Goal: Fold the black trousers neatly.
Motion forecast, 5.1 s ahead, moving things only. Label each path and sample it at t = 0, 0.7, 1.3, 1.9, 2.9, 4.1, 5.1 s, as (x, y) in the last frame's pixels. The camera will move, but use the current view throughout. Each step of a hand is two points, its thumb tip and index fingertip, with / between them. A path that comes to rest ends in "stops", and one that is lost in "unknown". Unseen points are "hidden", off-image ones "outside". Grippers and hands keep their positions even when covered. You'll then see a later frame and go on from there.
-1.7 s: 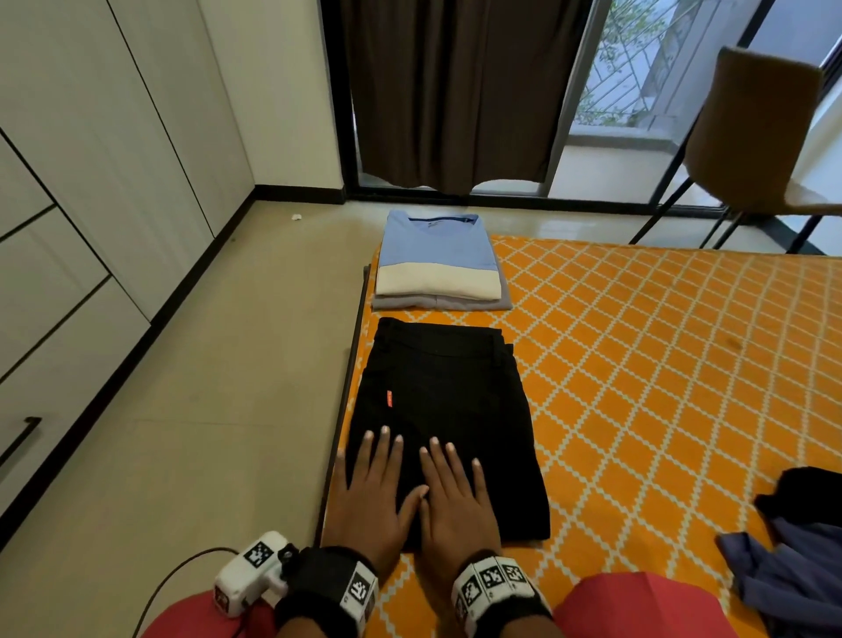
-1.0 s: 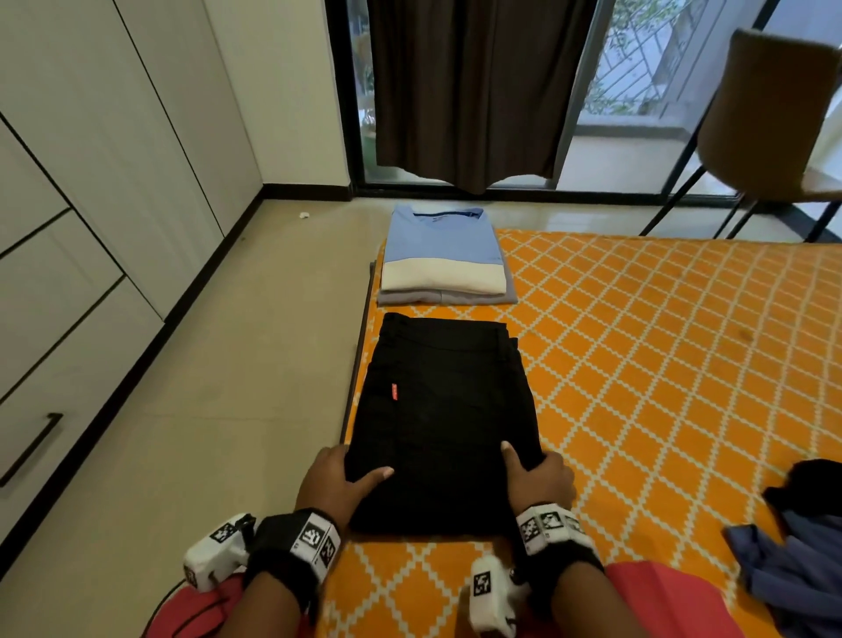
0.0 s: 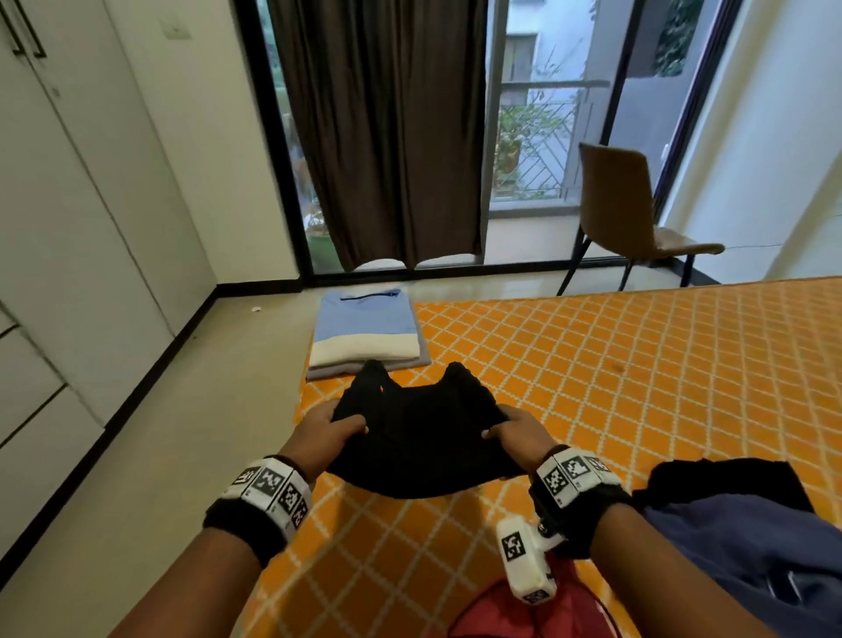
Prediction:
folded black jeans with red tag: (421, 434) (489, 327) stops
black trousers: (726, 481) (726, 481) (726, 481) (726, 481) outside (569, 294) (516, 583)
navy blue garment with white piping: (763, 563) (763, 563) (763, 563) (818, 637) outside outside outside
left hand: (374, 422)/(371, 418) (486, 391)/(475, 353) (511, 494)/(510, 464) outside (643, 583)/(642, 530) (630, 292)/(647, 280) (460, 598)/(444, 562)
right hand: (492, 433)/(481, 423) (521, 371)/(536, 344) (546, 473)/(549, 436) outside outside (691, 495)/(751, 406) outside

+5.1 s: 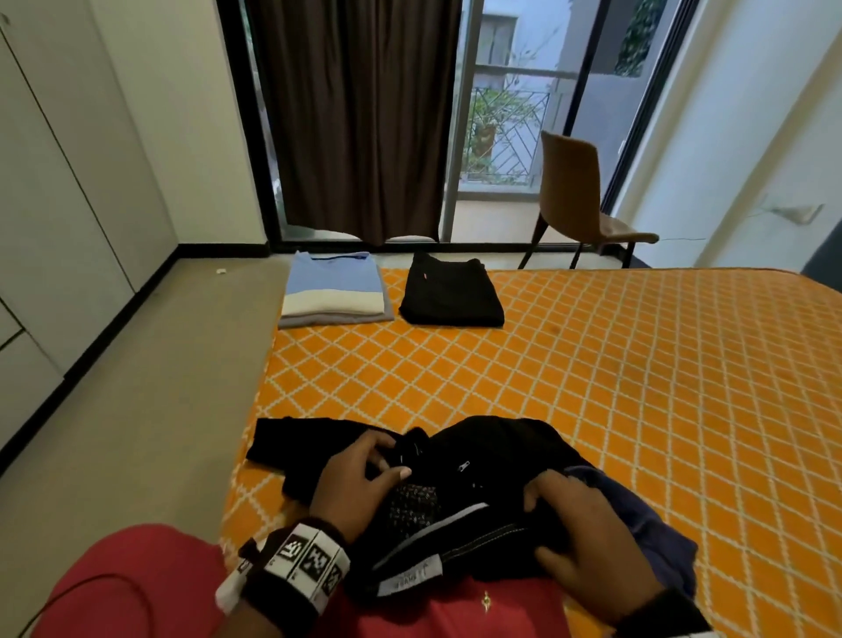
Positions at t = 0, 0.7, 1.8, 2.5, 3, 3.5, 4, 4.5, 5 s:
black trousers: (454, 489) (401, 508) (423, 516) (455, 499) (411, 492) (435, 473) stops
left hand: (404, 462)/(394, 440) (327, 452)/(315, 464) (399, 507)/(397, 515) (403, 483)/(404, 486) (431, 584)/(431, 520) (392, 515)/(413, 490) (407, 555)/(447, 507) (409, 531)/(410, 532) (424, 546)/(427, 540)
right hand: (549, 555)/(530, 514) (490, 554)/(497, 548) (419, 486)/(397, 487) (450, 394)/(429, 410) (440, 480)/(436, 462) (423, 540)/(437, 526) (429, 538)/(433, 544) (463, 545)/(445, 546) (460, 541)/(446, 556)

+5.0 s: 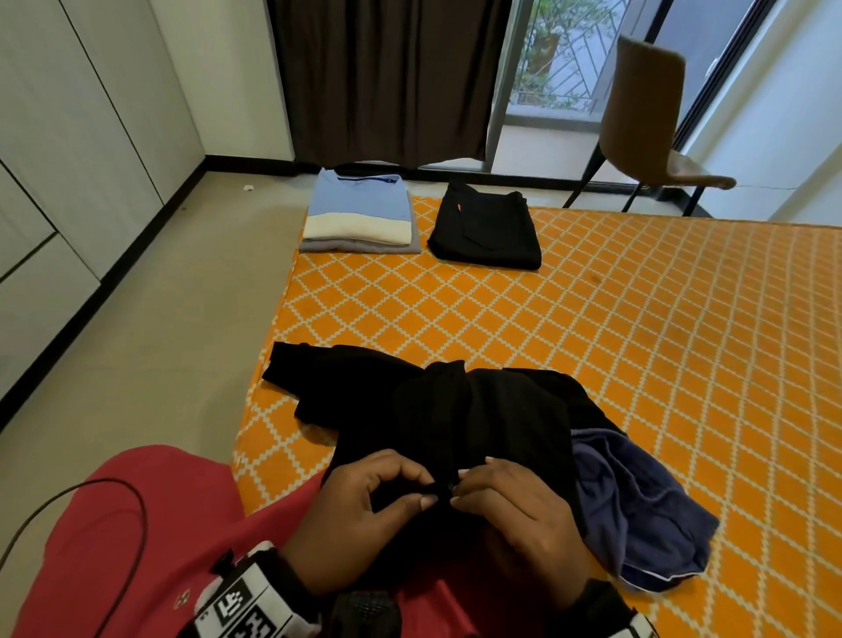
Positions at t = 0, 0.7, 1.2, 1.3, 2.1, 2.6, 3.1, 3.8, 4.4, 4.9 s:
black trousers: (447, 421) (444, 429) (447, 431) (445, 432) (445, 434) (444, 430) (451, 428) (392, 383) (409, 299) outside
left hand: (430, 495)/(434, 490) (444, 534)/(450, 514) (448, 545)/(442, 522) (443, 551)/(441, 524) (430, 525)/(430, 518) (446, 527)/(451, 492) (402, 494)/(417, 439) (253, 337)/(273, 345) (238, 113)/(235, 121) outside
right hand: (469, 498)/(452, 508) (436, 544)/(448, 534) (461, 544)/(450, 517) (457, 552)/(449, 522) (452, 535)/(440, 504) (460, 523)/(451, 507) (526, 486)/(508, 433) (554, 381)/(537, 367) unknown

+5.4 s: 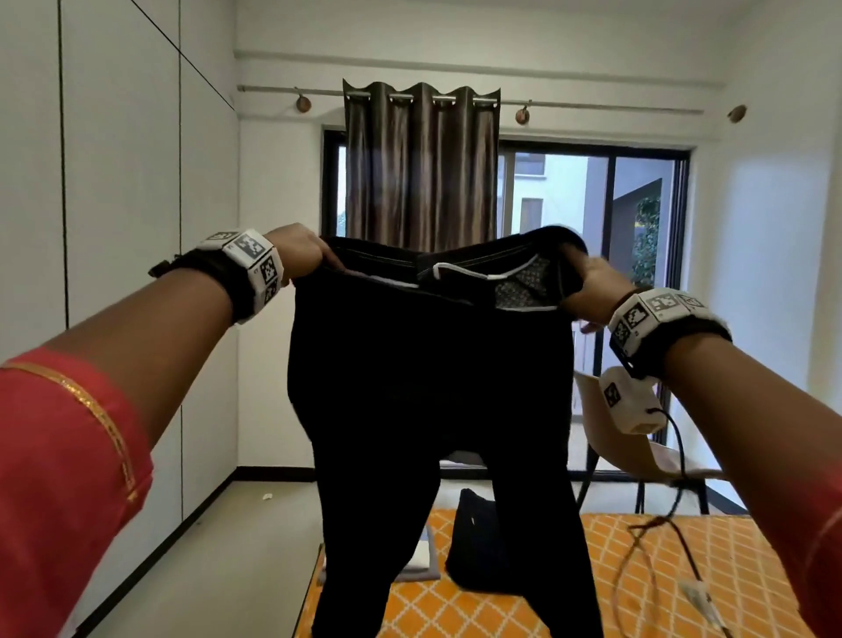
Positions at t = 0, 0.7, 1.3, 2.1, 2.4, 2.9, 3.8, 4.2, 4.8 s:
black trousers: (441, 395) outside outside outside outside outside outside (549, 634) (432, 526)
left hand: (307, 263)/(336, 272) outside outside outside outside outside outside (488, 503)/(476, 489) (439, 348)/(419, 341)
right hand: (571, 302)/(553, 259) outside outside outside outside outside outside (464, 554)/(489, 508) (458, 328)/(480, 351)

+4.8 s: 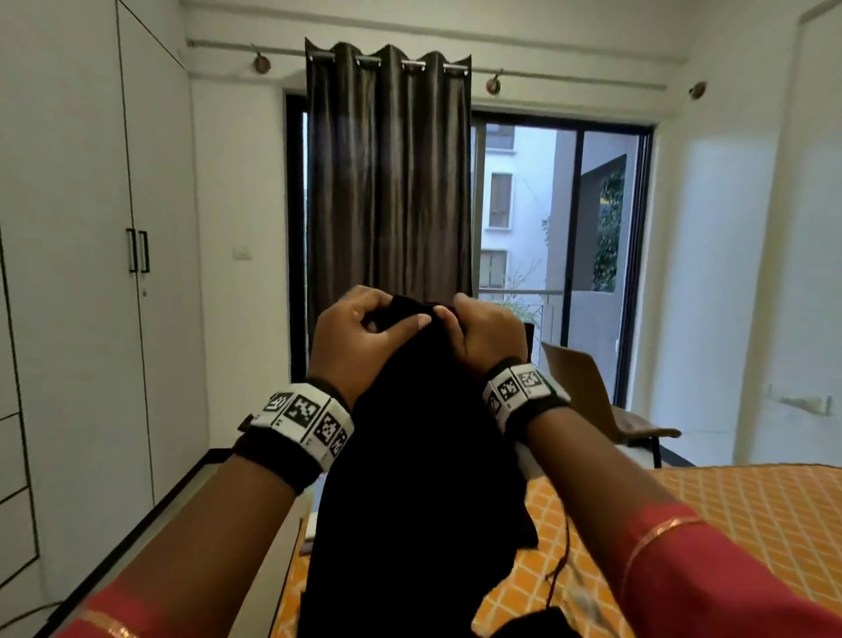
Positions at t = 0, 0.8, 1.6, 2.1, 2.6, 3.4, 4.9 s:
black trousers: (418, 487) (436, 353) (448, 378) (439, 390) (490, 397) (487, 480) (475, 612)
left hand: (422, 315)/(401, 309) (376, 221)/(377, 247) (360, 452)/(368, 447) (381, 467)/(392, 471) (428, 599)/(443, 568) (285, 563)/(284, 575) outside/(308, 618)
right hand: (439, 296)/(461, 319) (404, 141)/(452, 136) (436, 136)/(490, 125) (441, 156)/(490, 157) (520, 126)/(572, 127) (631, 338)/(658, 368) (566, 632)/(573, 598)

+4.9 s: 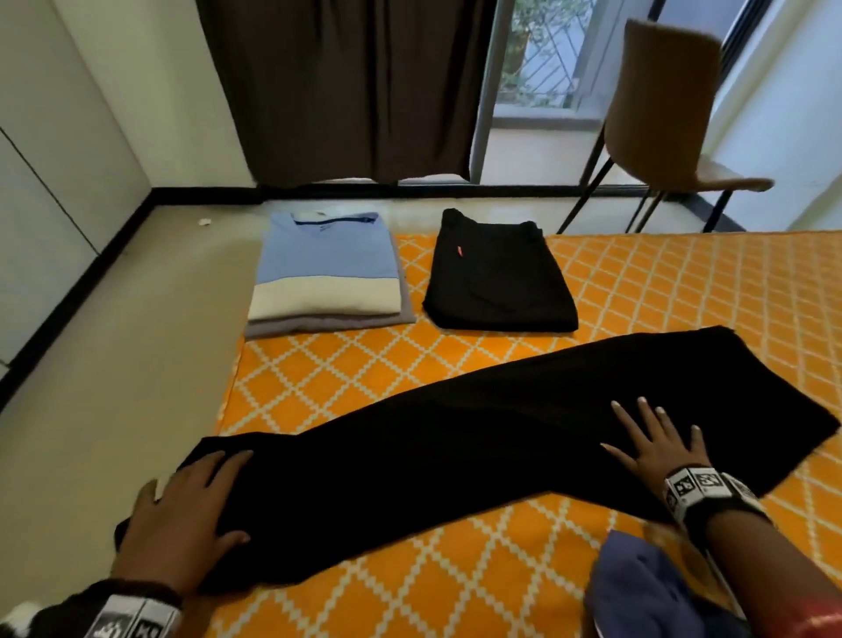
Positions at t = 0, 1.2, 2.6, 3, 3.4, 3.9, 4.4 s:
black trousers: (493, 428) (442, 435) (418, 432) (423, 454) (437, 443) (435, 441) (424, 443)
left hand: (260, 526)/(249, 441) (192, 482)/(187, 467) (193, 497)/(183, 442) (165, 512)/(178, 485) (171, 496)/(156, 493) (174, 475)/(180, 499) (190, 515)/(175, 465)
right hand: (606, 441)/(621, 401) (331, 398)/(315, 398) (414, 365)/(383, 344) (175, 526)/(208, 453) (312, 468)/(305, 437) (288, 486)/(311, 434) (238, 571)/(292, 441)

